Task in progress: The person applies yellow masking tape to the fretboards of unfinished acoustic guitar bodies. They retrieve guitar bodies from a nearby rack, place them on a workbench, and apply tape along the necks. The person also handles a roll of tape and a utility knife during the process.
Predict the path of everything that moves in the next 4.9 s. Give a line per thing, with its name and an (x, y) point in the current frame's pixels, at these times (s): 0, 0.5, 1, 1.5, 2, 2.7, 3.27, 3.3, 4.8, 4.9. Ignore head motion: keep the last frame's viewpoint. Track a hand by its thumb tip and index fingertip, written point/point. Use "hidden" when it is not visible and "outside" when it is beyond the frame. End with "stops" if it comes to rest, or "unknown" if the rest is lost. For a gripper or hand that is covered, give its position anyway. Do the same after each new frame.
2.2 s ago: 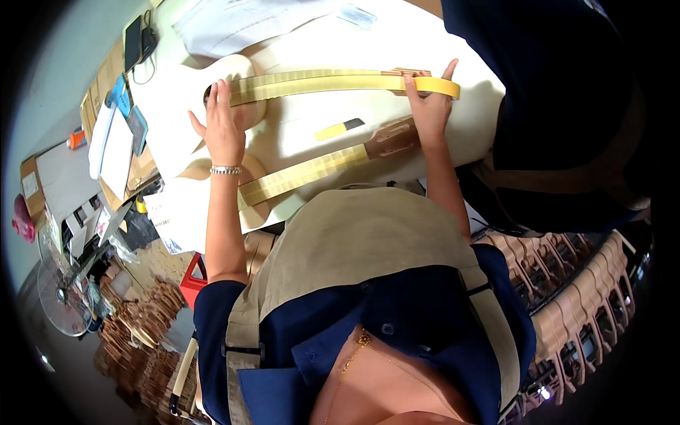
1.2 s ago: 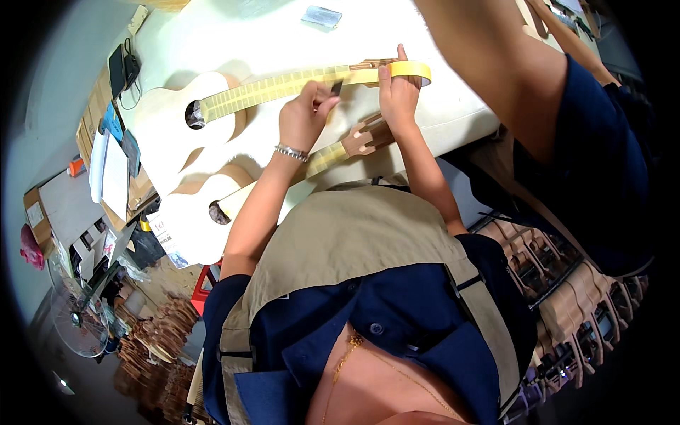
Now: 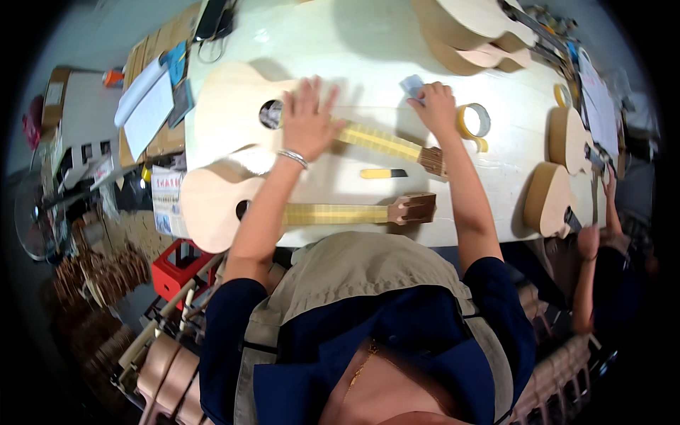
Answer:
unfinished wooden guitar: (300, 120) (285, 118) (286, 122) (303, 121) (294, 124) stops
small blue-grey rectangular block: (413, 87) (275, 122) (283, 105) (350, 100) (259, 213) (260, 202) (345, 148) (355, 132) (375, 92) (375, 92)
left hand: (343, 122)/(335, 87) (256, 101)/(236, 80) (259, 109)/(253, 96) (281, 109)/(279, 111) (216, 194)/(224, 186) (248, 203)/(248, 205) (245, 193)/(244, 192) (240, 190)/(241, 188) (212, 233)/(206, 241) (196, 232)/(184, 242)
right hand: (411, 102)/(422, 96) (302, 132)/(287, 122) (303, 109)/(295, 102) (362, 104)/(355, 93) (281, 214)/(264, 212) (278, 202)/(266, 199) (358, 152)/(349, 139) (365, 140)/(357, 126) (356, 202)/(347, 192) (349, 229)/(343, 224)

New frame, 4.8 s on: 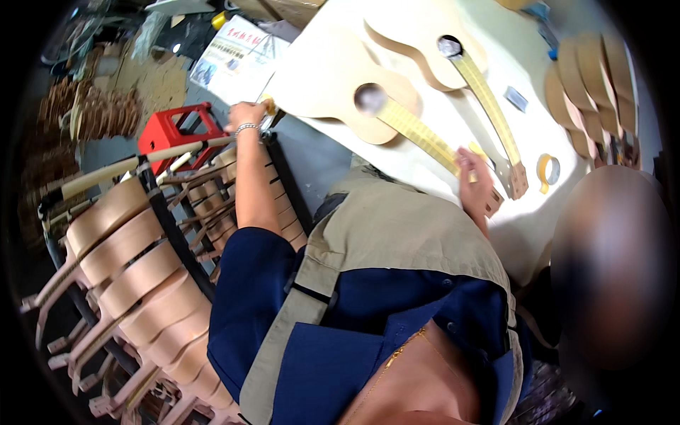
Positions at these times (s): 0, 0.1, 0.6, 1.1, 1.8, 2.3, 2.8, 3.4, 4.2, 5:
unfinished wooden guitar: (465, 68) (465, 68) (454, 66) outside (540, 195) (482, 325) (336, 421) (272, 416) hidden hidden
unfinished wooden guitar: (399, 117) (399, 117) (395, 134) (475, 194) (540, 188) (479, 299) outside (260, 410) hidden hidden
left hand: (266, 103)/(251, 108) (259, 88)/(234, 90) (485, 126)/(484, 112) outside (603, 164)/(610, 122) (584, 208)/(585, 240) (493, 316)/(471, 329) (460, 317)/(450, 315) (464, 267)/(468, 265) (600, 109)/(588, 106)
right hand: (462, 161)/(460, 148) (435, 180)/(428, 172) (447, 166)/(438, 155) (540, 254)/(553, 247) (604, 195)/(632, 163) (516, 301)/(521, 302) outside outside outside (607, 162)/(622, 159)

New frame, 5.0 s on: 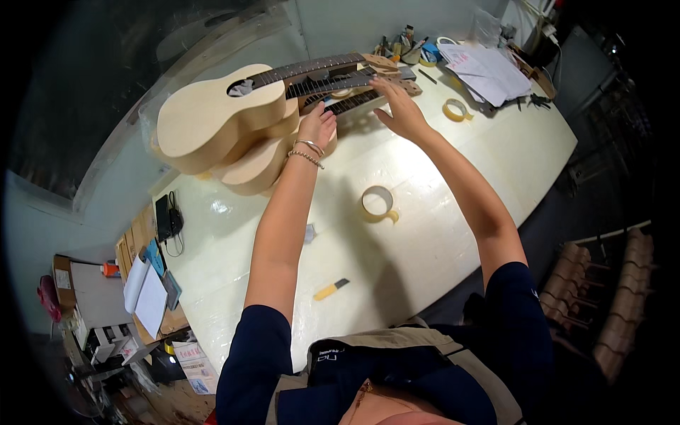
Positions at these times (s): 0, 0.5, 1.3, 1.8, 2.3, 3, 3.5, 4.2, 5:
unfinished wooden guitar: (267, 79) (256, 127) (240, 277) stops
unfinished wooden guitar: (292, 96) (282, 151) (264, 345) (260, 341) stops
yellow masking tape roll: (376, 202) (376, 202) (376, 202) (359, 244) (354, 311) (411, 282) (408, 285) (397, 279) (386, 331)
yellow-handled utility knife: (331, 289) (331, 289) (331, 289) (331, 289) (331, 289) (331, 289) (331, 289) (335, 298) (339, 308)
left hand: (322, 101)/(325, 109) (309, 148)/(315, 143) (285, 336)/(289, 333) (300, 324)/(312, 324) (315, 323)/(317, 321) (250, 336)/(228, 326) (276, 345)/(252, 331) (328, 279)/(321, 276) (344, 312)/(328, 294)
right hand: (378, 110)/(373, 83) (353, 129)/(343, 108) (300, 259)/(294, 244) (361, 236)/(357, 224) (374, 299)/(368, 281) (394, 285)/(424, 257) (386, 288)/(419, 259) (373, 281)/(381, 261) (360, 334)/(354, 334)

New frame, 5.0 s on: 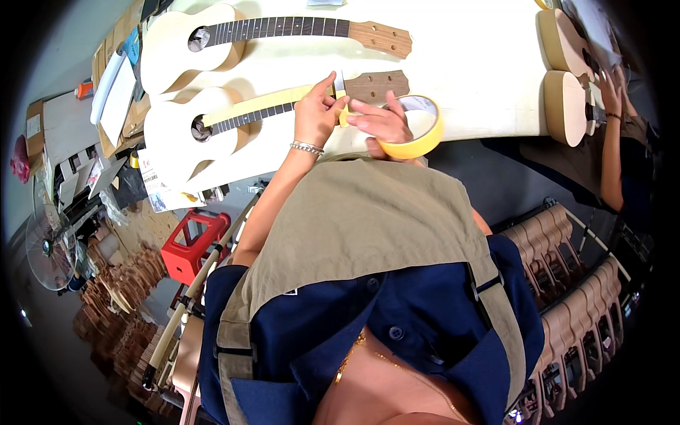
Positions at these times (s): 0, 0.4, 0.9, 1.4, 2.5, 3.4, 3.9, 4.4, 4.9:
yellow masking tape roll: (410, 126) (398, 94) (419, 81) (417, 83) (412, 85) (403, 57) (449, 58) (419, 43) (415, 43)
yellow-handled utility knife: (340, 98) (333, 121) (333, 121) (333, 121) (340, 106) (308, 62) (310, 75) stops
left hand: (347, 102)/(333, 76) (352, 122)/(337, 93) (219, 121)/(212, 122) (212, 125)/(187, 122) (341, 105)/(329, 95) (315, 69)/(311, 49) (227, 49)/(224, 52) (215, 36)/(197, 25) (251, 53)/(232, 24)
right hand: (366, 126)/(361, 118) (378, 96)/(402, 64) (396, 82)/(431, 51) (388, 82)/(441, 56) (376, 82)/(410, 57) (375, 56)/(392, 36) (482, 61)/(474, 41) (389, 37)/(444, 25) (384, 38)/(434, 22)

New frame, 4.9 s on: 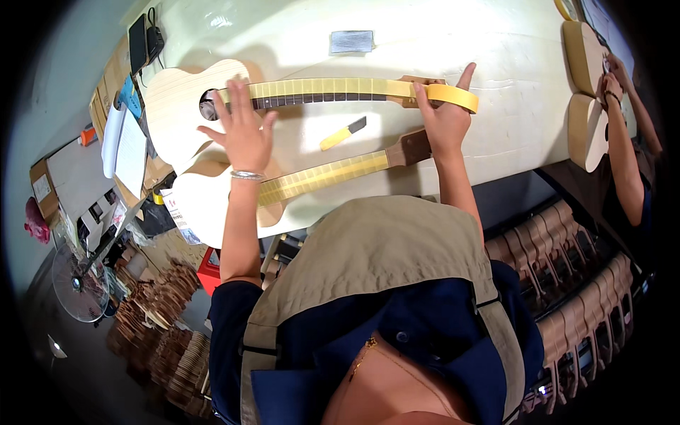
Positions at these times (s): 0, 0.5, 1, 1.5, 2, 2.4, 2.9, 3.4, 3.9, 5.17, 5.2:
yellow masking tape roll: (453, 98) (450, 97) (447, 97) (427, 152) (407, 114) (474, 101) (474, 99) (463, 99) (461, 99) (444, 30) (444, 30)
yellow-handled utility knife: (343, 133) (345, 124) (372, 92) (369, 82) (362, 127) (362, 127) (362, 127) (362, 127) (366, 107) (361, 126) (361, 126)
left hand: (274, 110)/(245, 81) (345, 135)/(334, 124) (376, 97)/(368, 72) (375, 95)/(369, 70) (340, 111)/(338, 115) (226, 99)/(219, 100) (224, 110)/(196, 93) (378, 127)/(392, 96) (371, 109)/(361, 96) (261, 81)/(244, 51) (236, 86)/(218, 59)
right hand: (418, 86)/(470, 67) (413, 85)/(454, 64) (410, 84)/(446, 64) (381, 142)/(373, 136) (436, 108)/(436, 82) (441, 90)/(489, 69) (446, 87)/(496, 84) (434, 85)/(486, 79) (433, 86)/(477, 75) (391, 60)/(393, 42) (390, 58)/(391, 40)

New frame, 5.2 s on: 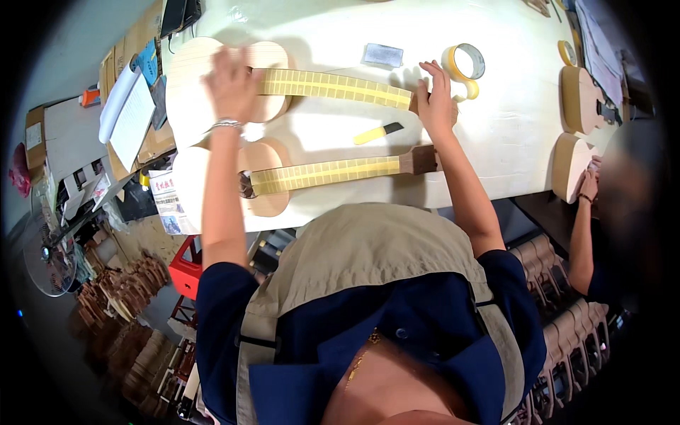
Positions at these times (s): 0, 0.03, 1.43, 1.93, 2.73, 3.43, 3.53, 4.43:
unfinished wooden guitar: (272, 181) (272, 181) (272, 181) (272, 181) (271, 180) (282, 165) (283, 165) (291, 159)
small blue-grey rectangular block: (382, 55) (382, 55) (343, 57) (295, 103) (244, 187) (321, 143) (316, 150) (341, 62)
left hand: (292, 72)/(287, 39) (266, 71)/(259, 40) (263, 71)/(260, 77) (226, 94)/(223, 85) (223, 173)/(228, 167) (252, 177)/(252, 177) (261, 172)/(260, 171) (224, 225)/(212, 230)
right hand: (415, 80)/(420, 64) (414, 78)/(418, 63) (355, 61)/(347, 50) (315, 105)/(304, 98) (263, 175)/(252, 172) (336, 134)/(328, 126) (331, 139)/(324, 130) (355, 151)/(348, 142)

